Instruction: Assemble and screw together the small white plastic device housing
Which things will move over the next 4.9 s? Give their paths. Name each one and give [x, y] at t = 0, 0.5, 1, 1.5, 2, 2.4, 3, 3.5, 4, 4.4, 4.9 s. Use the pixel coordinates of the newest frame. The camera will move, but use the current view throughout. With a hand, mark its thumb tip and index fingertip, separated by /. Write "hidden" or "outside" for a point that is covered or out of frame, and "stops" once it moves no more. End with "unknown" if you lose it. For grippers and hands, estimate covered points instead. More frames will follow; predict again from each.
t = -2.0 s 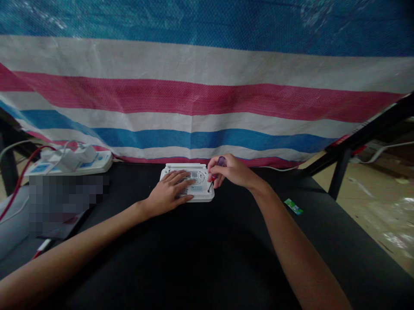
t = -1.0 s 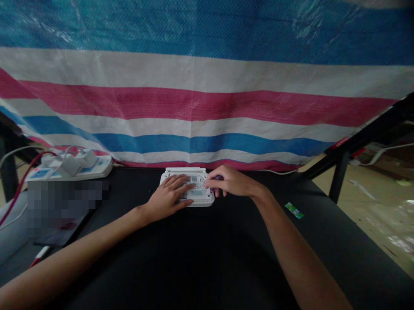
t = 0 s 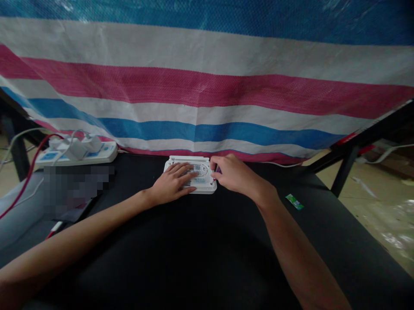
right hand: [213, 172]/[211, 173] [214, 177]/[212, 174] [212, 173]/[216, 172] [214, 170]/[216, 171] [214, 170]/[212, 167] [213, 167]/[212, 169] [215, 168]/[211, 168] [213, 171]/[204, 167] [216, 175]/[205, 168] [211, 171]/[209, 168] [210, 170]/[210, 168]

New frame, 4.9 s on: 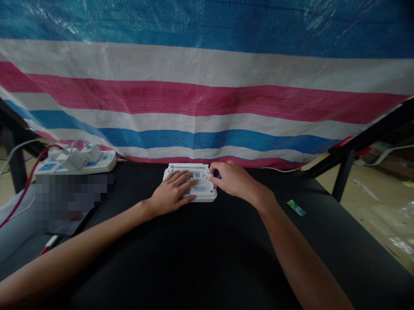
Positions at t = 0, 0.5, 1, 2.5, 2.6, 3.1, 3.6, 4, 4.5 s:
left hand: [193, 198]/[198, 182] [194, 197]/[198, 182] [192, 197]/[194, 193] [193, 197]/[200, 193] stops

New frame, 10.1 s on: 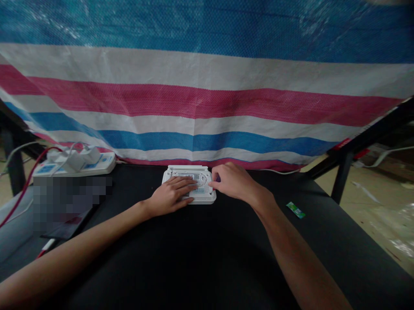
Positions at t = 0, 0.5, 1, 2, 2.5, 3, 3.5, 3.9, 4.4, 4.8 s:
right hand: [211, 183]/[213, 182] [211, 180]/[210, 181] [208, 178]/[210, 180] [213, 183]/[206, 176] [213, 183]/[207, 176] [211, 182]/[208, 177] [209, 180]/[210, 179] [211, 184]/[209, 175] [209, 182]/[207, 176] [212, 184]/[203, 175]

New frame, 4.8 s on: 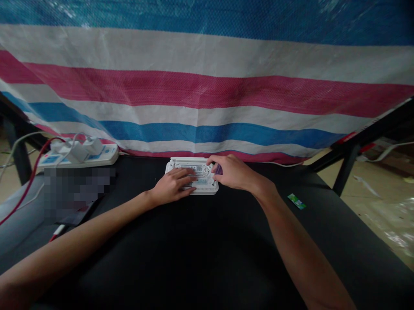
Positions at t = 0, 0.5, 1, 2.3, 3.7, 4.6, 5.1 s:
right hand: [215, 176]/[206, 166] [213, 174]/[210, 170] [216, 175]/[206, 168] [216, 172]/[214, 170] [216, 171]/[216, 172] [215, 171]/[212, 170] [215, 169]/[212, 170]

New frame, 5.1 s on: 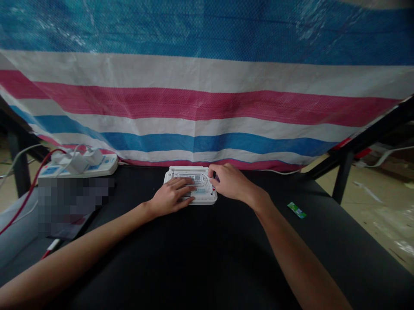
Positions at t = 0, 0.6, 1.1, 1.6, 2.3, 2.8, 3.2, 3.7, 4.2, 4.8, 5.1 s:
right hand: [213, 179]/[210, 180] [212, 178]/[210, 180] [210, 179]/[210, 176] [214, 184]/[205, 174] [212, 183]/[206, 173] [209, 182]/[210, 179] [210, 177]/[215, 184] [207, 182]/[205, 184] [205, 180]/[205, 185] [213, 171]/[213, 182] [217, 170]/[219, 184]

